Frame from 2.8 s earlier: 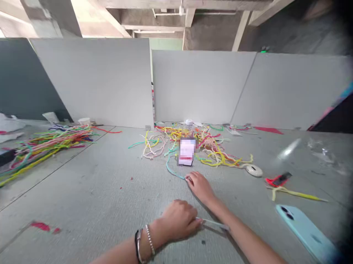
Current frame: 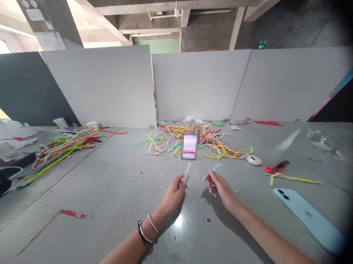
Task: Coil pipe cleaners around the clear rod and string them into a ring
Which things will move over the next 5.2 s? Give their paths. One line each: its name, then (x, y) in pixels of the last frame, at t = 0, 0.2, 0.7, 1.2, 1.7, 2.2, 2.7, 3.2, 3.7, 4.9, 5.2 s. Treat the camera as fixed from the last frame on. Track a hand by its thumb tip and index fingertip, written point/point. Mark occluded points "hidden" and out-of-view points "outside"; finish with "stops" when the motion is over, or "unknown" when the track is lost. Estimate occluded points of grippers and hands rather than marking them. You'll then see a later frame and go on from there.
clear plastic rod: hidden (192, 185) (201, 191) (201, 190) (202, 189) (201, 193) (202, 192) (200, 188) (198, 188) (201, 190) (209, 183)
light blue pipe cleaner: (214, 172) (219, 190) (212, 192) (217, 189) (214, 190) (218, 190) (215, 190) (215, 187) (213, 185) (217, 186) (224, 186)
right hand: (209, 173)/(207, 181) (203, 183)/(203, 198) (199, 195)/(210, 214) (198, 191)/(198, 189) (200, 193)/(200, 189) (200, 187)/(200, 193) (201, 188)/(195, 190) (197, 189)/(195, 193) (200, 181)/(205, 195) (207, 180)/(209, 196) (208, 177)/(207, 191)

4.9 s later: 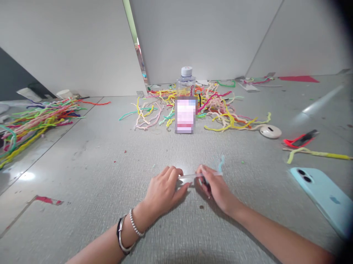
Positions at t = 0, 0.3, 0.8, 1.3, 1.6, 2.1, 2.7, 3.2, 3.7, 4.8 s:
clear plastic rod: (193, 176) (206, 168) (209, 176) (203, 169) (205, 169) (206, 167) (208, 170) (219, 232) (200, 171) (207, 170)
light blue pipe cleaner: (215, 172) (226, 173) (218, 178) (214, 175) (201, 178) (208, 174) (200, 177) (225, 176) (224, 219) (212, 195)
left hand: (189, 181)/(181, 178) (182, 176)/(183, 175) (192, 191)/(182, 189) (182, 178)/(173, 188) (183, 180)/(173, 188) (185, 175)/(176, 188) (182, 169)/(172, 185) (196, 203)/(172, 202) (183, 173)/(174, 186) (184, 173)/(174, 185)
right hand: (202, 165)/(203, 183) (204, 161)/(201, 176) (190, 176)/(197, 203) (192, 178)/(187, 173) (192, 176)/(185, 178) (186, 181)/(184, 175) (183, 188)/(191, 189) (190, 197)/(196, 203) (192, 179)/(193, 185) (190, 177)/(187, 174)

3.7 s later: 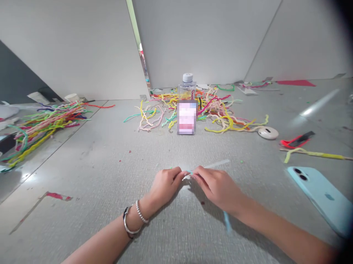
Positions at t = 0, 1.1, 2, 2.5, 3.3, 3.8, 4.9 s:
clear plastic rod: (201, 169) (207, 168) (222, 204) (220, 197) (217, 185) (241, 246) (222, 195)
light blue pipe cleaner: (223, 213) (212, 191) (206, 197) (202, 197) (194, 197) (203, 225) (202, 208)
left hand: (185, 171)/(177, 184) (186, 170)/(176, 182) (194, 188)/(178, 196) (197, 192)/(189, 196) (190, 187)/(179, 206) (201, 220)/(184, 233) (195, 200)/(185, 218)
right hand: (193, 176)/(195, 182) (191, 174)/(188, 172) (191, 191)/(199, 197) (198, 186)/(202, 193) (201, 202)/(198, 208) (207, 220)/(208, 219) (209, 200)/(206, 201)

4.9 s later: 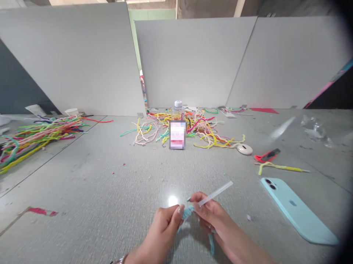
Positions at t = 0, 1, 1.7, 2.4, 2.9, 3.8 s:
clear plastic rod: (205, 200) (212, 215) (211, 198) (210, 195) (211, 197) (220, 200)
light blue pipe cleaner: (189, 213) (185, 229) (189, 209) (192, 208) stops
left hand: (183, 205)/(174, 226) (186, 236)/(168, 236) (186, 217)/(184, 210) (186, 205)/(186, 225) (185, 206)/(181, 226) (185, 207)/(187, 205)
right hand: (193, 202)/(192, 207) (191, 229)/(184, 227) (191, 202)/(193, 210) (197, 198)/(191, 201) (194, 207)/(192, 206) (195, 207)/(198, 210)

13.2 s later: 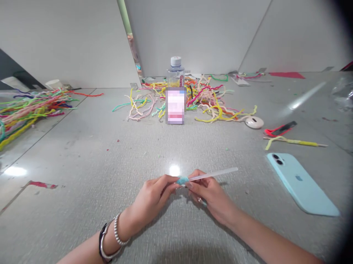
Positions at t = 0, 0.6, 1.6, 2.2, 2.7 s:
light blue pipe cleaner: (183, 180) (184, 190) (184, 183) (184, 185) (186, 178)
left hand: (175, 185)/(178, 183) (179, 183)/(177, 205) (177, 178)/(176, 204) (181, 193)/(179, 187) (177, 181)/(175, 194)
right hand: (185, 182)/(189, 187) (188, 186)/(189, 190) (190, 179)/(182, 180) (190, 178)/(190, 187) (192, 174)/(184, 172)

